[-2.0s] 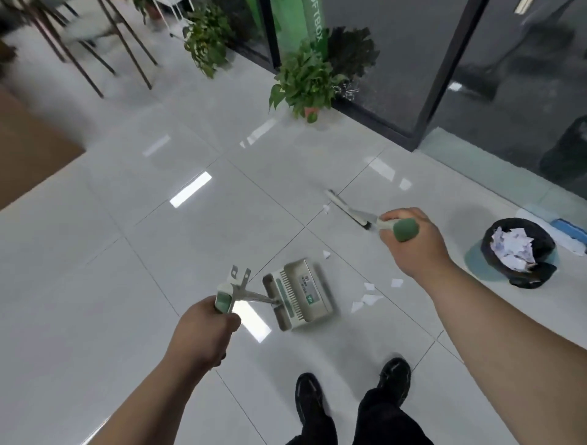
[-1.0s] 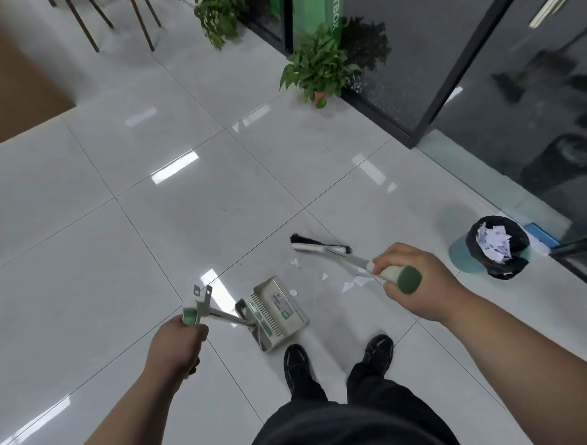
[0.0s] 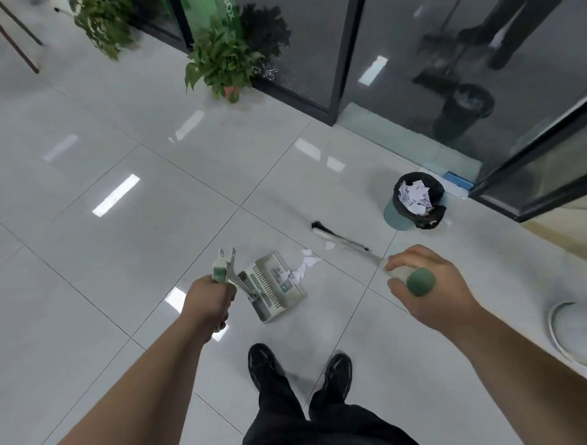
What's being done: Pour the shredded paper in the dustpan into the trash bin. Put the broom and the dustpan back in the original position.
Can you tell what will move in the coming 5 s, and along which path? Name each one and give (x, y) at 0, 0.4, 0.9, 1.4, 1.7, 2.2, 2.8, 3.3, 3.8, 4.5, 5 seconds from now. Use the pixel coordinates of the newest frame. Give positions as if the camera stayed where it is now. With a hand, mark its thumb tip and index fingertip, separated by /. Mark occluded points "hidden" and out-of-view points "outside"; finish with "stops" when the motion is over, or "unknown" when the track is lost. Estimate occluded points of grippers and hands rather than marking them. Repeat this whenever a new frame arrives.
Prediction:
white broom with green-tipped handle: (369, 257) (360, 273) (390, 246) (452, 283) (519, 303) outside outside outside outside outside outside
long-handled beige dustpan: (270, 287) (273, 292) (267, 285) (311, 222) (416, 173) (567, 151) (580, 165) outside (489, 113) (314, 117) (306, 59)
white paper scraps: (303, 266) (288, 284) hidden hidden hidden hidden hidden hidden hidden hidden hidden
left hand: (226, 298)/(224, 293) (232, 300)/(231, 298) (207, 294)/(203, 291) (244, 231)/(240, 224) (335, 195)/(332, 189) (506, 220)/(502, 212) (493, 249)/(501, 243) (534, 155)/(543, 150) (420, 67)/(432, 60) (270, 32)/(286, 35) (261, 10)/(273, 11)
right hand: (390, 282)/(387, 272) (413, 263)/(410, 259) (464, 216)/(460, 209) (514, 243)/(513, 251) outside outside outside outside outside outside outside

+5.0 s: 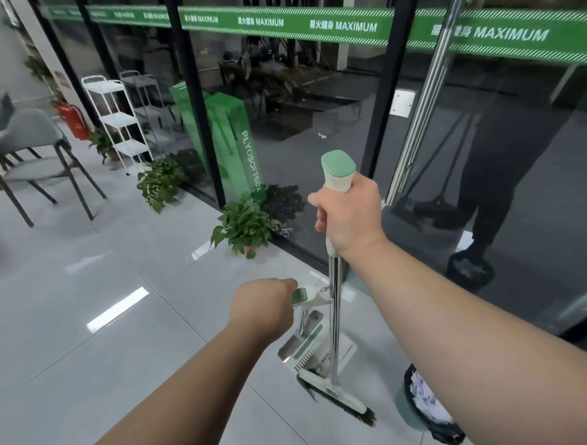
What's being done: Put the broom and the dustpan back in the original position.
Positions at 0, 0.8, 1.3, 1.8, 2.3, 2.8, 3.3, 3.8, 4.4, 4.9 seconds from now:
white broom with green-tipped handle: (335, 298) (339, 313) (294, 315) (263, 340) (156, 376) stops
long-handled beige dustpan: (314, 347) (331, 362) (286, 379) (266, 378) (274, 405) stops
teal trash bin with black liner: (427, 402) (427, 402) (427, 402) (427, 402) (427, 402) (427, 402) (427, 402) (427, 402) (426, 382) (430, 302)
left hand: (276, 300)/(286, 298) (283, 300)/(291, 297) (261, 314)/(265, 312) (237, 337)/(238, 338) (246, 360)/(218, 351) (399, 372)/(383, 364) (438, 406)/(422, 397) (413, 404)/(403, 397) (409, 391)/(409, 384) (418, 304)/(411, 298)
right hand: (312, 199)/(323, 201) (299, 232)/(312, 233) (310, 274)/(315, 257) (306, 319)/(305, 314) (304, 329)/(301, 326) (427, 350)/(420, 346) (495, 400)/(487, 394) (465, 415)/(471, 412) (465, 398)/(467, 409) (478, 299)/(479, 310)

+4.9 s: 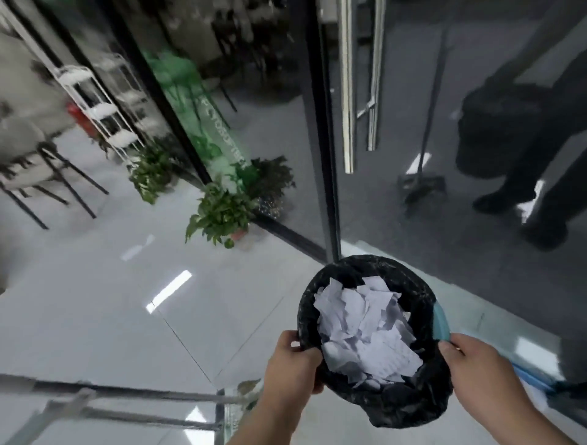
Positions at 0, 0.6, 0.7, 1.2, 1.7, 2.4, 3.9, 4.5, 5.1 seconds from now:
teal trash bin with black liner: (372, 339) (138, 213) (123, 207) (110, 178) (112, 155) (88, 159) (192, 194) (197, 197) (197, 197)
left hand: (318, 361)/(317, 345) (79, 258)/(76, 245) (67, 249)/(67, 238) (68, 209)/(74, 201) (91, 178)/(91, 175) (63, 175)/(65, 173) (175, 199)/(179, 196) (178, 200)/(179, 200) (142, 153)/(147, 152)
right hand: (444, 344)/(442, 368) (215, 181)/(216, 184) (190, 186)/(193, 180) (159, 163)/(157, 158) (145, 146)/(145, 147) (116, 156)/(115, 156) (201, 198)/(203, 197) (200, 199)/(207, 199) (153, 154)/(160, 157)

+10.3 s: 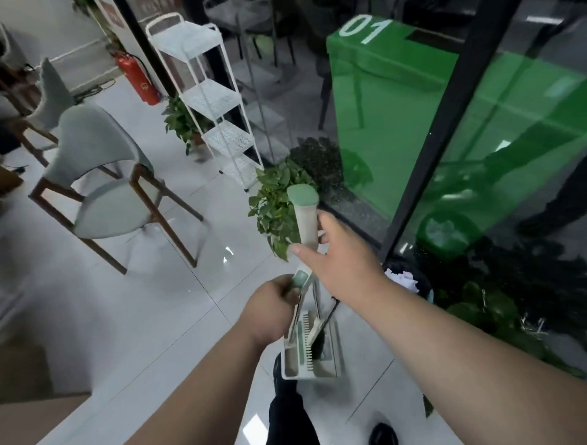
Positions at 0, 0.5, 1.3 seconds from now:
white broom with green-tipped handle: (309, 240) (303, 153) (320, 149)
long-handled beige dustpan: (308, 347) (313, 231) (312, 210)
left hand: (294, 288)/(305, 290) (298, 197)/(308, 197) (333, 187)/(334, 184)
right hand: (293, 244)/(304, 221) (295, 152)/(303, 153) (315, 147)/(314, 145)

